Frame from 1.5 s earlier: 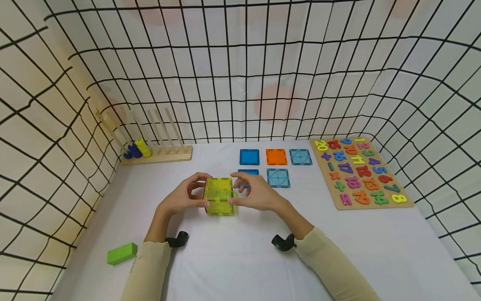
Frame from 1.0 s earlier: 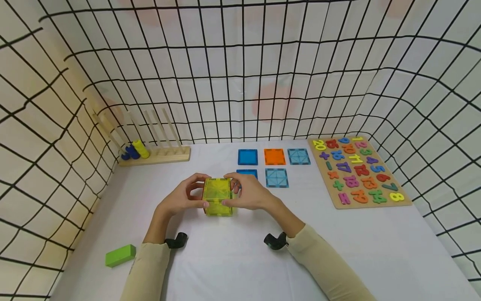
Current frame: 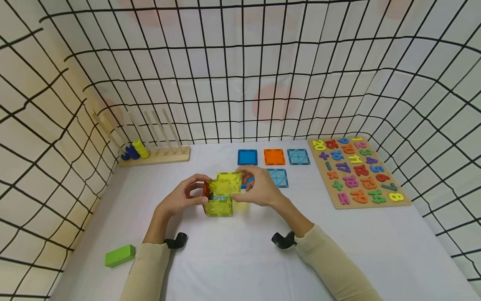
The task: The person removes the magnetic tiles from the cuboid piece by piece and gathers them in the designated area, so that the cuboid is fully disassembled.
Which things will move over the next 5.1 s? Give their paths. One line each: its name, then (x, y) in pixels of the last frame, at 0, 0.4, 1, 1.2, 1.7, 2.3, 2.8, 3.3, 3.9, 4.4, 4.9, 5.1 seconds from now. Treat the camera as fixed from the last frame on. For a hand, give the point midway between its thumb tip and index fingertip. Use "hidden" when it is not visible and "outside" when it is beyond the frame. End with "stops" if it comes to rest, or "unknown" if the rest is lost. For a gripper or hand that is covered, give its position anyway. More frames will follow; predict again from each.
yellow square magnetic tile: (228, 183) (252, 179) (284, 174) (292, 174) (306, 176) stops
right hand: (237, 184) (260, 179) (292, 174) (300, 175) (312, 177) (310, 177) (309, 175) (286, 181) (252, 190) (242, 196) (233, 201) (230, 203)

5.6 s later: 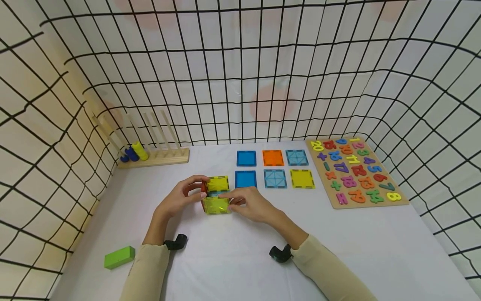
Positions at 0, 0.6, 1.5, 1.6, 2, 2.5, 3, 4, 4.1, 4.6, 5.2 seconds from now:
yellow square magnetic tile: (216, 206) (221, 205) (245, 196) (248, 197) (252, 203) (249, 205) stops
right hand: (226, 203) (231, 200) (256, 190) (259, 190) (262, 195) (256, 198) (254, 205) (248, 187) (246, 184) (235, 180) (229, 178)

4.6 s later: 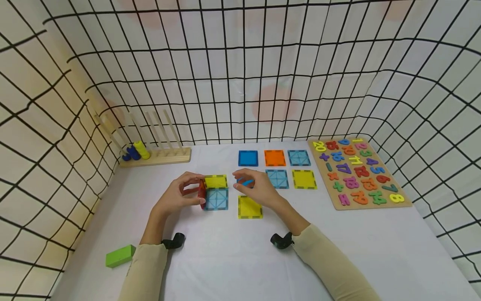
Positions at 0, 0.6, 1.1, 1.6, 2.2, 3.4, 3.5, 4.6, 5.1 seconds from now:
yellow square magnetic tile: (216, 181) (216, 181) (215, 182) (216, 180) (222, 174) (272, 187) (274, 188) (283, 203) (281, 205)
right hand: (237, 180) (231, 178) (227, 178) (227, 176) (233, 172) (281, 180) (283, 181) (288, 203) (288, 204)

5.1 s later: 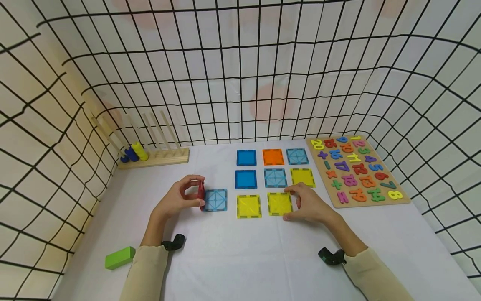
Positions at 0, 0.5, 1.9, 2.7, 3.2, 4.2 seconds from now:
right hand: (286, 203) (283, 190) (232, 189) (220, 195) stops

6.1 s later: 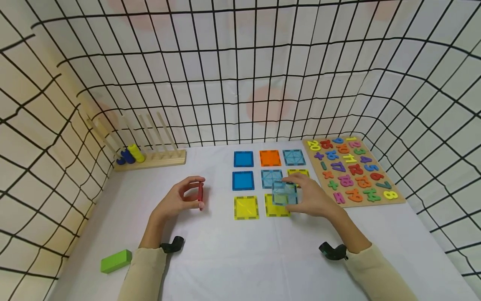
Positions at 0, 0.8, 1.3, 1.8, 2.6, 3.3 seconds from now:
light blue square magnetic tile: (285, 193) (306, 201) stops
red square magnetic tile: (201, 195) (207, 194) (204, 194) (210, 193) (244, 227) (250, 239)
left hand: (207, 191) (209, 193) (210, 191) (216, 191) (252, 227) (259, 239)
right hand: (286, 193) (307, 203) stops

